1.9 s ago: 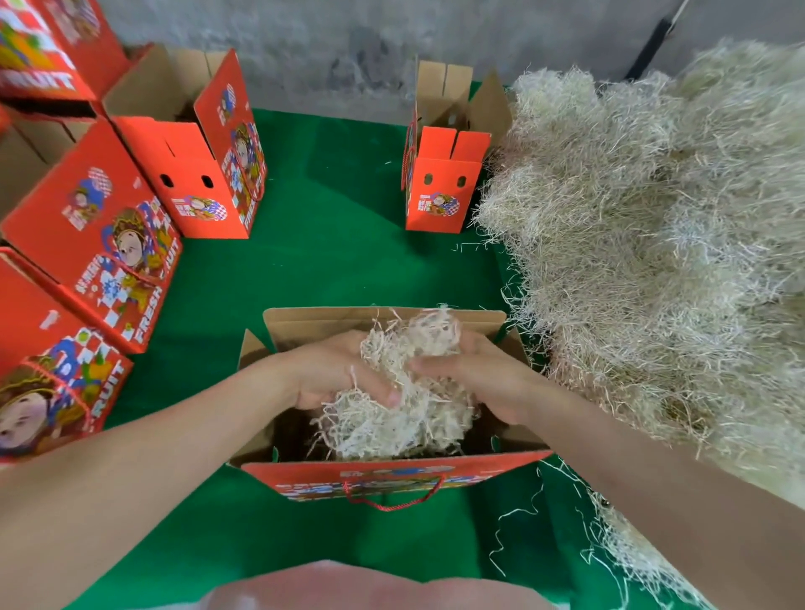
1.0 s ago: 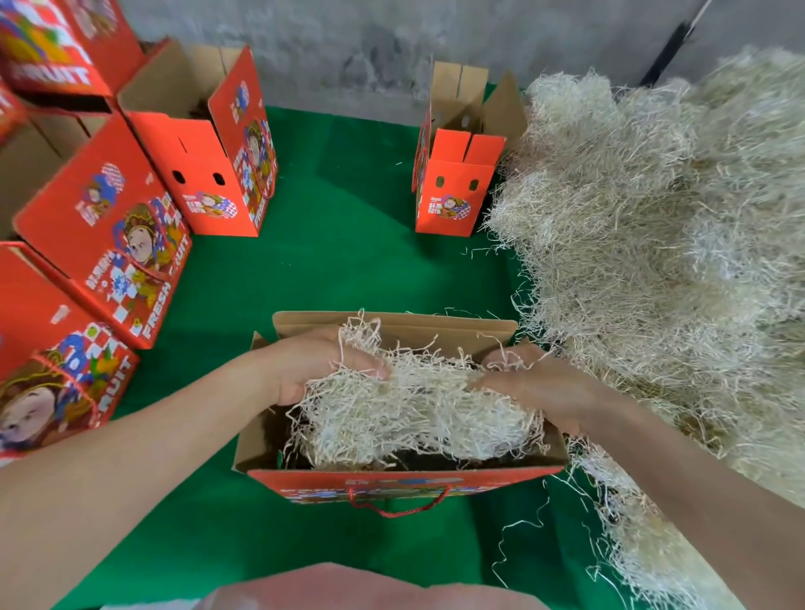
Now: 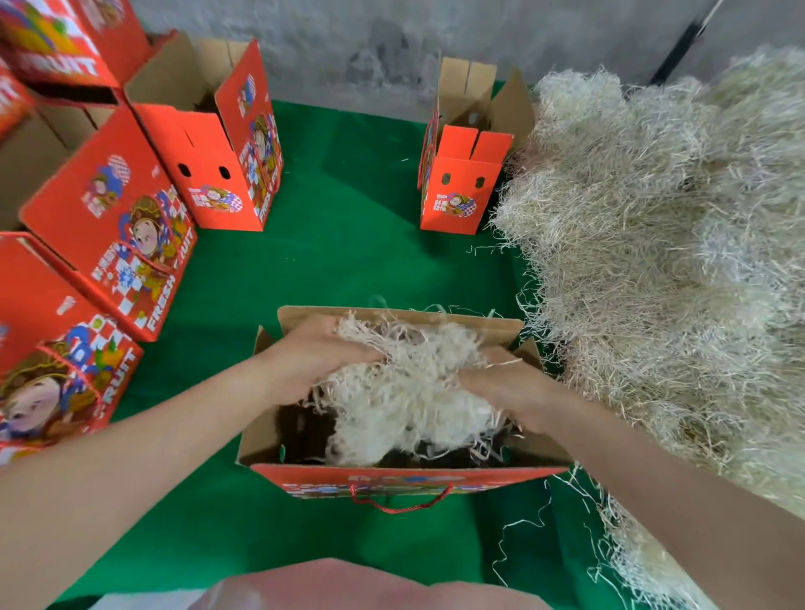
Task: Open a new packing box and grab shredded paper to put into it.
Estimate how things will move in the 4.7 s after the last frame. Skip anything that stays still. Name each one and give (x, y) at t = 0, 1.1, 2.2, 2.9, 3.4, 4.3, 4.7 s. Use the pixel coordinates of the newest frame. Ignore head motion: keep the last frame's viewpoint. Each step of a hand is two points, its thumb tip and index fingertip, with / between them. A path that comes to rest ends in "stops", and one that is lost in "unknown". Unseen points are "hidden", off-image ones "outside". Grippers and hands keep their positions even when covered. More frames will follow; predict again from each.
clump of shredded paper: (405, 392) (423, 400) (401, 397) (409, 398) (400, 394) (395, 419) (396, 436)
left hand: (388, 359)/(379, 337) (385, 403)/(389, 388) (381, 409)/(373, 374) (345, 411)/(347, 363) (386, 396)/(376, 370) (330, 401)/(340, 393) (341, 433)/(337, 428)
right hand: (437, 386)/(443, 367) (475, 406)/(483, 349) (454, 413)/(434, 370) (472, 365)/(471, 363) (453, 408)/(446, 351) (463, 405)/(457, 406) (448, 435)/(447, 423)

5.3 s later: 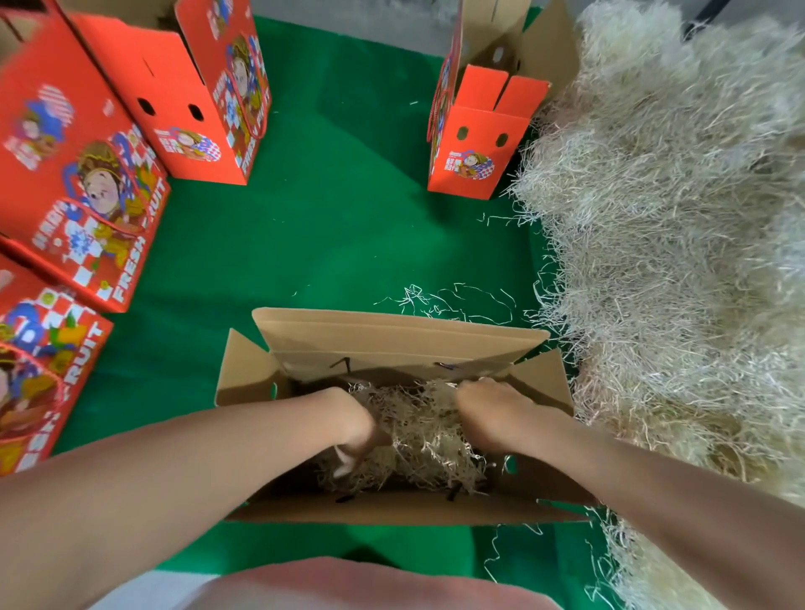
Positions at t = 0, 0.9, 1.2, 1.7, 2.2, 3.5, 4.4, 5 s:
red cardboard fruit box: (402, 428) (402, 428) (402, 428) (402, 428) (402, 428) (402, 428) (383, 430) (378, 362)
clump of shredded paper: (409, 438) (379, 437) (384, 443) (387, 441) (375, 443) (377, 445) (370, 459) (375, 383)
left hand: (338, 469)/(394, 433) (311, 443)/(321, 422) (366, 454)/(401, 443) (341, 450)/(362, 441) (318, 428)/(343, 423) (309, 455)/(339, 434) (322, 398)/(351, 369) (307, 290)/(315, 277)
right hand: (481, 417)/(461, 413) (435, 449)/(405, 438) (422, 430)/(408, 423) (456, 458)/(448, 455) (427, 432)/(412, 429) (402, 434)/(384, 419) (421, 399)/(408, 397) (472, 302)/(489, 313)

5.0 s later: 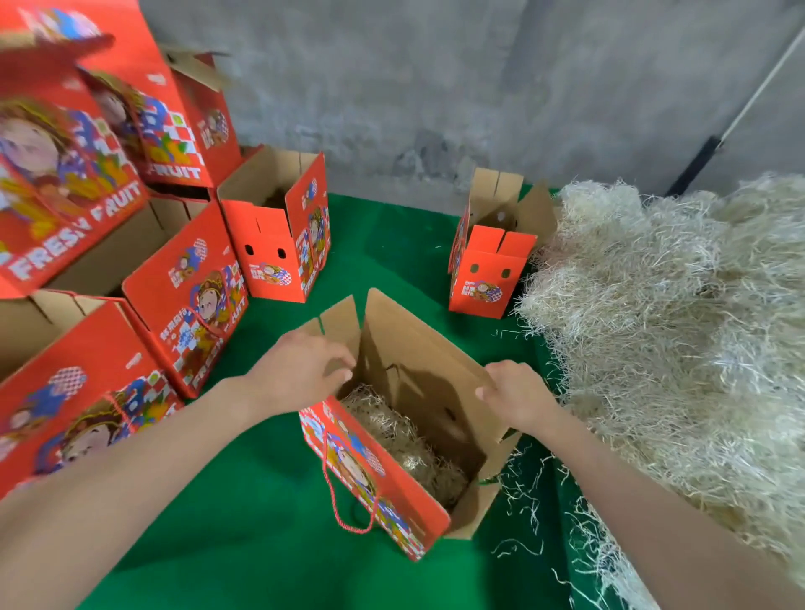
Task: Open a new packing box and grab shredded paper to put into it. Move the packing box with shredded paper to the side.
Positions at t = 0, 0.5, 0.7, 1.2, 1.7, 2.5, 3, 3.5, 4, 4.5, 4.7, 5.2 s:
red cardboard fruit box: (402, 434) (390, 358) (387, 354) (388, 252) (429, 227) (440, 229) stops
clump of shredded paper: (400, 443) (380, 359) (376, 353) (379, 237) (417, 202) (417, 188) hidden hidden hidden hidden hidden hidden
red cardboard fruit box: (279, 226) (279, 226) (279, 226) (279, 226) (272, 214) (313, 230) (335, 295) (390, 427) (434, 450) (594, 448) stops
clump of shredded paper: hidden hidden hidden hidden hidden hidden hidden hidden hidden (740, 351) (774, 307) (715, 348)
left hand: (354, 367)/(360, 360) (350, 347)/(317, 317) (360, 373)/(355, 341) (366, 251)/(358, 232) (314, 207)/(308, 183) (387, 254)/(373, 215) (329, 255)/(336, 242) (398, 353)/(389, 353) (442, 412)/(446, 398) (754, 383)/(681, 314) outside/(774, 330) (690, 315)/(692, 316)
right hand: (479, 388)/(493, 397) (417, 352)/(434, 329) (420, 367)/(435, 349) (389, 273)/(406, 231) (422, 226)/(426, 225) (369, 211)/(375, 246) (411, 278)/(408, 285) (496, 378)/(504, 382) (586, 392)/(576, 346) (778, 392)/(795, 344) (743, 355)/(765, 305) outside

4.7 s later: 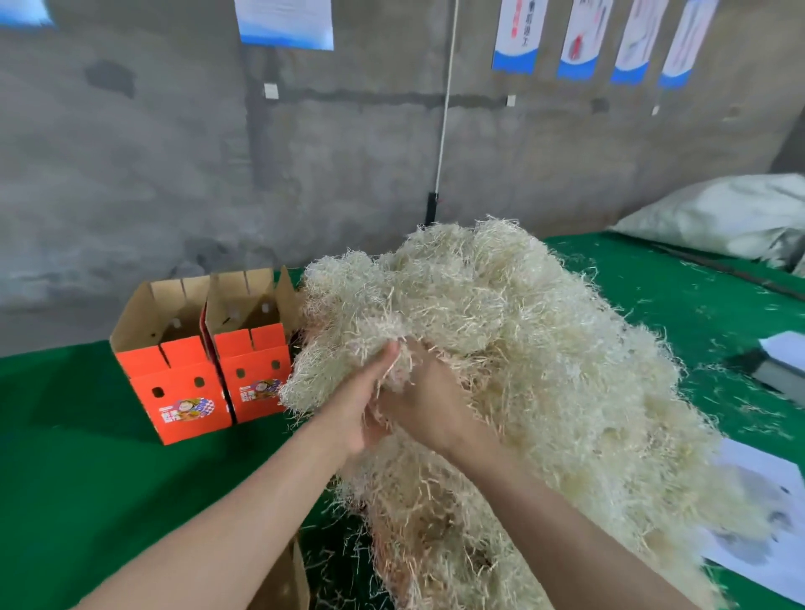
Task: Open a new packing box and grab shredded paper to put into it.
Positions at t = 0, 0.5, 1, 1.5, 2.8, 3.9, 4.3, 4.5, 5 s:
clump of shredded paper: (384, 350) (398, 384) (381, 375) (418, 301) (374, 270) (327, 268) (338, 247) (317, 244) (337, 249)
left hand: (407, 347)/(407, 361) (357, 371)/(355, 372) (375, 382)/(369, 375) (422, 398)/(359, 326) (406, 294)/(401, 290) (340, 284)/(352, 283) (356, 272)/(365, 269) (330, 265)/(343, 260) (350, 270)/(355, 268)
right hand: (383, 395)/(381, 349) (487, 403)/(481, 362) (443, 378)/(418, 335) (464, 291)/(475, 262) (418, 361)/(426, 279) (478, 378)/(476, 352) (371, 363)/(383, 324) (465, 351)/(454, 330) (412, 364)/(416, 290)

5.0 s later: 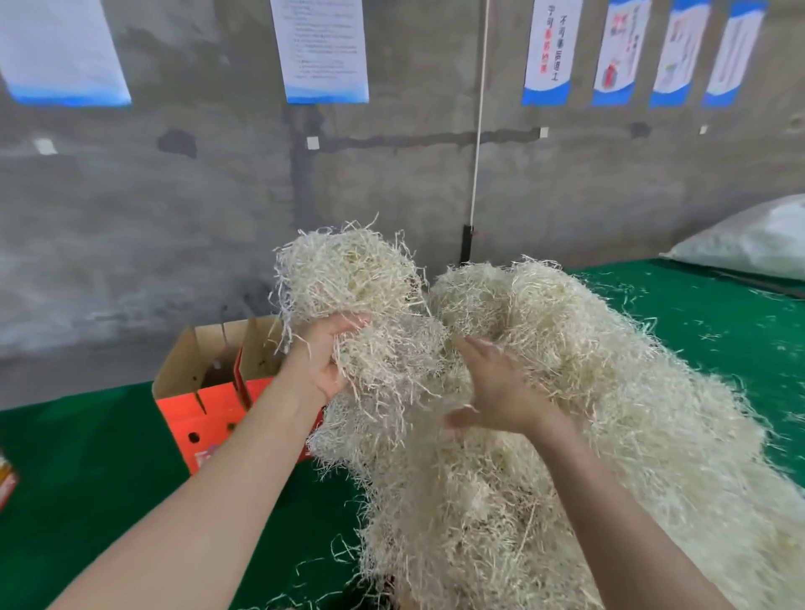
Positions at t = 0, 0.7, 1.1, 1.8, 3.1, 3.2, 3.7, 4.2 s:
clump of shredded paper: (356, 304) (266, 334) (135, 469) outside outside outside outside outside
left hand: (370, 326)/(375, 323) (282, 361)/(281, 371) (148, 553)/(136, 533) outside outside outside outside outside
right hand: (438, 424)/(441, 341) (420, 397)/(394, 377) (183, 361)/(175, 364) outside outside outside outside outside

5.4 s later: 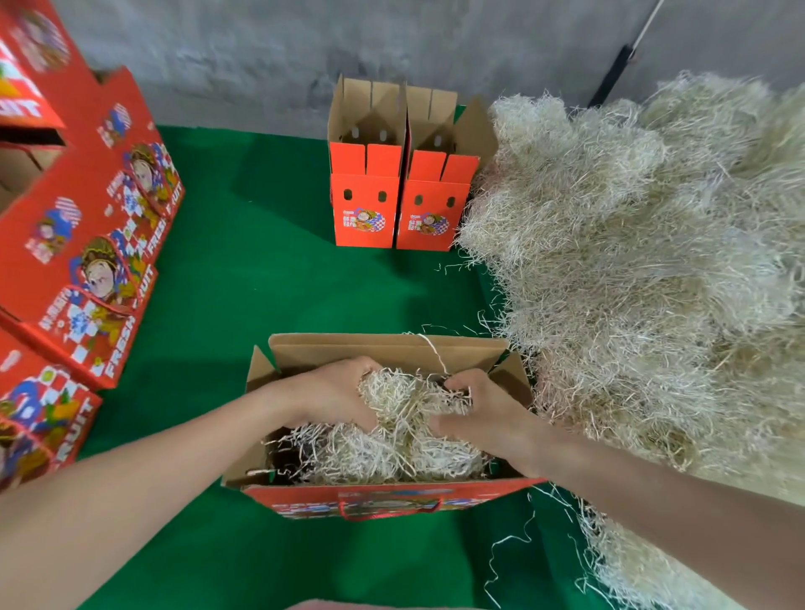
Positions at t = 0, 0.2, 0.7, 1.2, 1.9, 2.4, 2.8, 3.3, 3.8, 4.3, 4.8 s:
clump of shredded paper: (390, 430) (398, 430) (403, 435) (416, 443) (371, 430) (376, 414) (389, 418) (388, 419) (382, 415) (391, 411) (382, 409)
left hand: (375, 426)/(383, 363) (384, 425)/(401, 357) (409, 438)/(437, 353) (408, 427)/(485, 371) (387, 411)/(389, 374) (338, 370)/(336, 345) (384, 421)/(348, 375) (387, 405)/(355, 380) (371, 425)/(362, 382) (325, 399)/(297, 360) (329, 410)/(322, 386)
right hand: (422, 423)/(441, 382) (424, 396)/(442, 367) (439, 395)/(420, 371) (449, 411)/(431, 380) (384, 458)/(392, 368) (407, 400)/(411, 377) (418, 382)/(408, 391) (389, 423)/(399, 390) (373, 411)/(374, 391) (444, 395)/(450, 364) (448, 385)/(437, 387)

